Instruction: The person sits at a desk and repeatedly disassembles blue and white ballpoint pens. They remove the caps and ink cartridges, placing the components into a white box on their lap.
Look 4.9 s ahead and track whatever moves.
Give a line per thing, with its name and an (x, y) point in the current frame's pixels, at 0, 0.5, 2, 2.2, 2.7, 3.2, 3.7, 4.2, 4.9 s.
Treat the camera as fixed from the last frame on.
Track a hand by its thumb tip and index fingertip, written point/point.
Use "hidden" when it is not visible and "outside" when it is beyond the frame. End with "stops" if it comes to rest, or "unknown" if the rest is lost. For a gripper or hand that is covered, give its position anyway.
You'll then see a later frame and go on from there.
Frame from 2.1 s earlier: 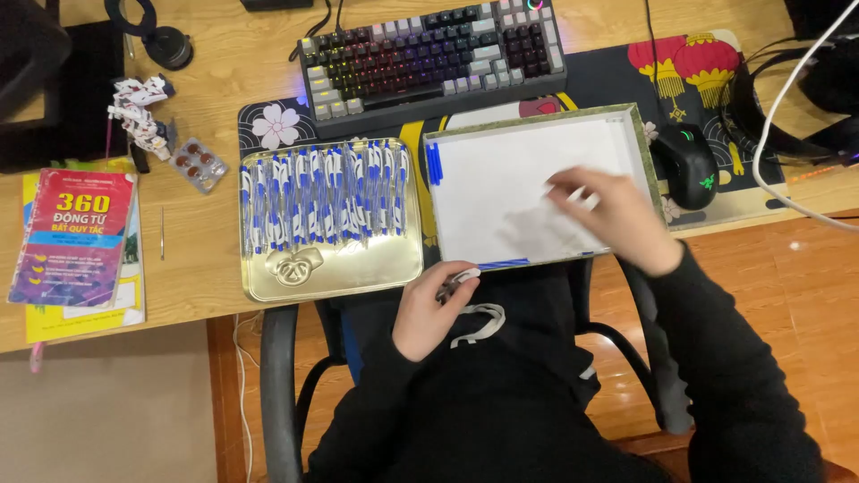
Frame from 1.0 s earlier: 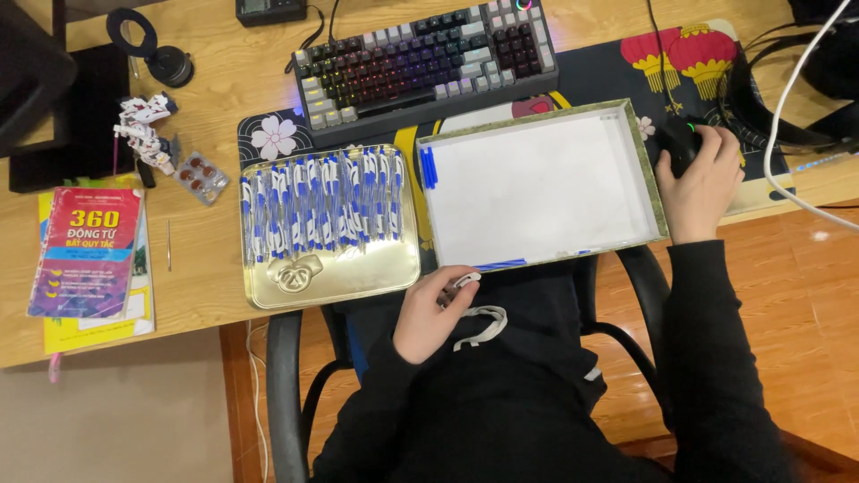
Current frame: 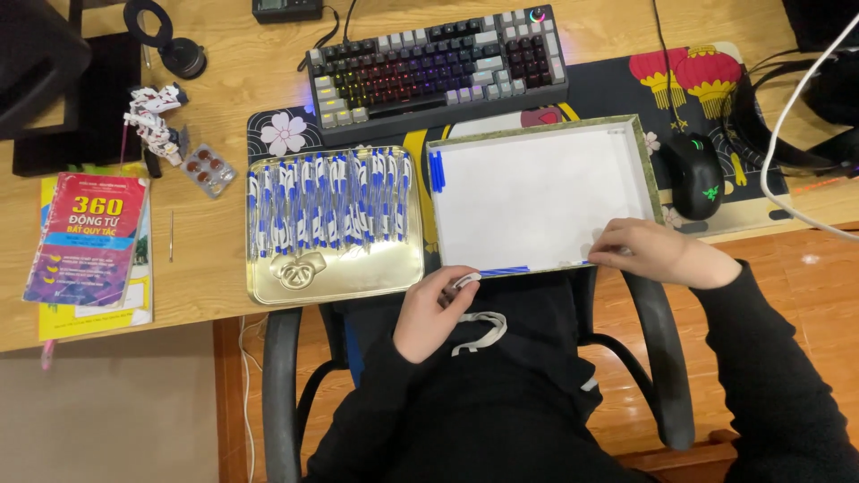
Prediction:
blue and white ballpoint pen: (463, 282) (463, 283) (451, 276) (442, 267) (419, 271) (422, 268) (425, 269) (438, 285) (432, 290)
blue pen plunger cap: (440, 170) (440, 170) (440, 170) (440, 170) (438, 172) (451, 161) (473, 207) (476, 271) (463, 273)
blue ink cartridge: (501, 271) (501, 271) (471, 272) (466, 257) hidden hidden hidden hidden hidden
left hand: (474, 286)/(477, 274) (474, 285)/(476, 275) (460, 274)/(459, 267) (449, 268)/(448, 259) (435, 267)/(432, 258) (439, 267)/(435, 258) (441, 268)/(438, 257) (452, 280)/(456, 270) (450, 283)/(454, 277)
right hand: (593, 260)/(591, 261) (477, 246)/(472, 238) (472, 269)/(471, 272) (441, 272)/(452, 264) (447, 191)/(432, 163) (462, 178)/(452, 171) (478, 219)/(467, 205) (468, 281)/(453, 272) (466, 282)/(455, 265)

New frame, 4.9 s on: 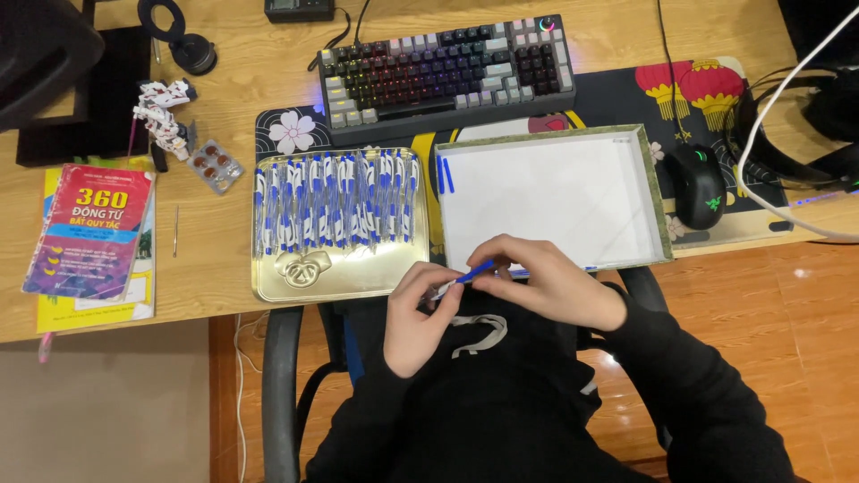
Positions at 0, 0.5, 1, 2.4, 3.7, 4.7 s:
blue and white ballpoint pen: (442, 290) (442, 296) (420, 294) (437, 304) (429, 302) (245, 271)
black computer mouse: (697, 185) (697, 185) (693, 173) (684, 169) (688, 160) (680, 161)
left hand: (460, 284)/(464, 278) (462, 288)/(466, 280) (413, 288)/(440, 292) (383, 269)/(418, 282) (396, 273)/(410, 267) (192, 241)/(226, 259)
right hand: (478, 282)/(467, 265) (510, 274)/(491, 242) (692, 176)/(711, 156) (674, 176)/(693, 149) (678, 172)/(705, 140) (682, 161)/(694, 174)

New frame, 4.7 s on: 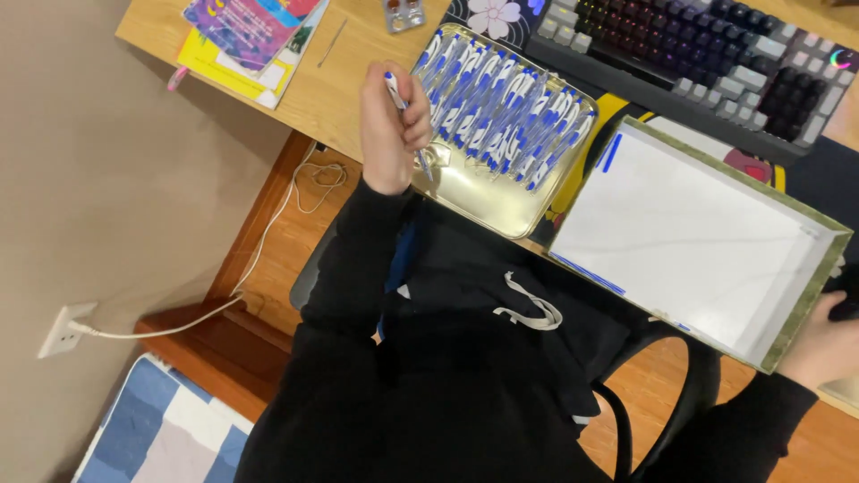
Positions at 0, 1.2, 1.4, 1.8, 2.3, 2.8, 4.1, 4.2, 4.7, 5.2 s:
blue and white ballpoint pen: (409, 123) (427, 109) (407, 112) (414, 110) (419, 112) hidden hidden hidden hidden hidden
blue and white ballpoint pen: hidden hidden hidden hidden hidden (648, 310) (637, 271) (633, 273) (632, 299) (629, 270)
black computer mouse: (846, 293) outside outside outside outside outside stops
left hand: (386, 63)/(402, 101) (439, 96)/(434, 92) (420, 90)/(416, 95) (426, 100)/(421, 99) (432, 101)/(424, 98) (612, 295)/(619, 263) (645, 280)/(661, 266) (639, 287)/(651, 278) (632, 302)/(647, 293) (638, 281)/(658, 263)
right hand: (847, 294)/(846, 314) outside outside outside outside (697, 331)/(691, 326) (739, 255)/(744, 242) (765, 248)/(777, 249) (801, 253)/(808, 241) (700, 269)/(699, 259)

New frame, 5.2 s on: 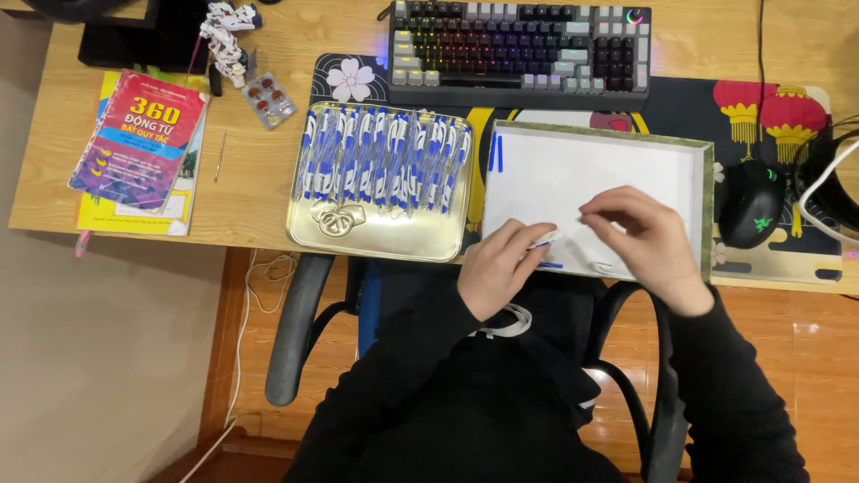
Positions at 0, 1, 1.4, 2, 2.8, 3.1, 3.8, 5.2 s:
blue and white ballpoint pen: (540, 243) (508, 235) (504, 234) (497, 233) (513, 253) (505, 247) (483, 232) (477, 231)
blue pen plunger cap: (501, 153) (501, 153) (501, 153) (501, 153) (501, 153) (501, 153) (501, 153) (529, 145)
blue ink cartridge: hidden (536, 259) hidden hidden (532, 250) (528, 245) (525, 210) hidden
left hand: (545, 249)/(553, 228) (519, 238)/(526, 216) (517, 237)/(517, 222) (505, 233)/(510, 210) (519, 253)/(522, 245) (514, 250)/(518, 242) (497, 234)/(500, 223) (490, 229)/(492, 216)
right hand: (587, 218)/(582, 211) (542, 226)/(539, 206) (505, 253)/(511, 253) (513, 247)/(515, 243) (543, 254)/(534, 250) (539, 251)/(534, 245) (538, 160)/(539, 159) (533, 160)/(533, 155)

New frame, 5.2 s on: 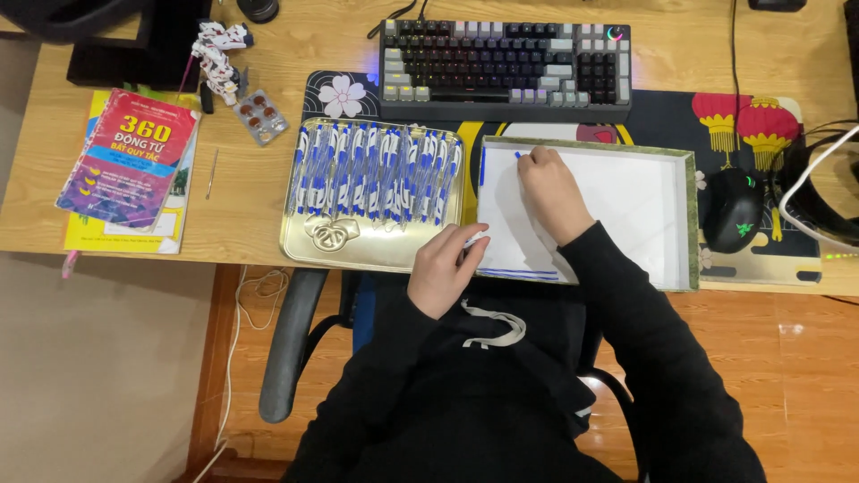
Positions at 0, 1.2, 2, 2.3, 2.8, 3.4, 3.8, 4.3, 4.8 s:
blue and white ballpoint pen: (472, 241) (482, 256) (478, 260) (482, 262) (485, 258) (494, 260) (458, 263) (438, 267) (431, 268)
blue pen plunger cap: (519, 157) (506, 251) (512, 250) (508, 254) (500, 254) hidden hidden hidden hidden
left hand: (485, 240)/(487, 227) (496, 257)/(501, 242) (499, 258)/(503, 247) (501, 262)/(504, 250) (499, 257)/(501, 245) (501, 259)/(509, 242) (476, 247)/(483, 266) (466, 249)/(439, 284) (462, 248)/(431, 283)
right hand: (524, 171)/(524, 167) (519, 256)/(508, 249) (524, 253)/(520, 244) (515, 256)/(513, 252) (503, 262)/(496, 253) (559, 227)/(542, 207) (566, 246)/(543, 240) outside outside

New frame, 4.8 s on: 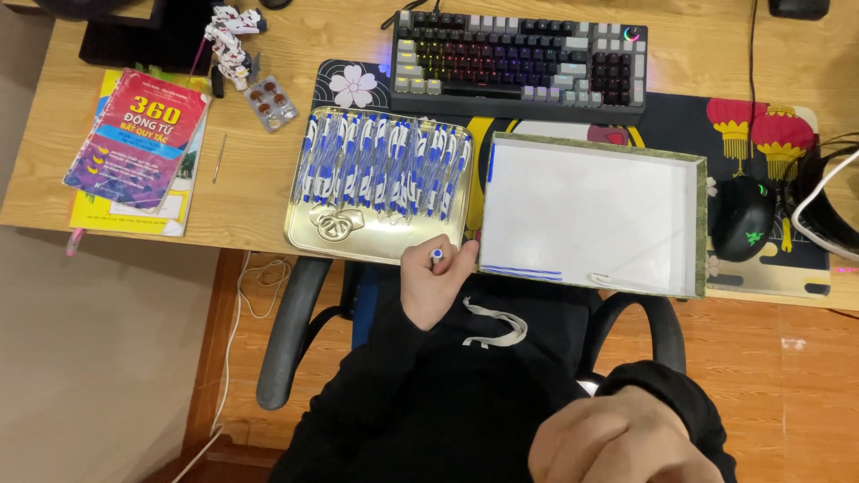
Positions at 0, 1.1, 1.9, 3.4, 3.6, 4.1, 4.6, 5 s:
blue and white ballpoint pen: (436, 259) (438, 256) (423, 251) (308, 153) (312, 149) (309, 155) stops
left hand: (468, 241)/(435, 274) (465, 238)/(433, 272) (449, 233)/(422, 269) (305, 140)/(306, 134) (311, 139)/(310, 134) (369, 173)/(372, 157) (526, 273)/(537, 267) (522, 268)/(534, 265)
right hand: outside (615, 475)/outside (598, 450)/(573, 457) (566, 469)/(533, 434) (593, 428)/(539, 373) (603, 267)/(607, 251) (636, 275)/(634, 279) (637, 275)/(634, 282)

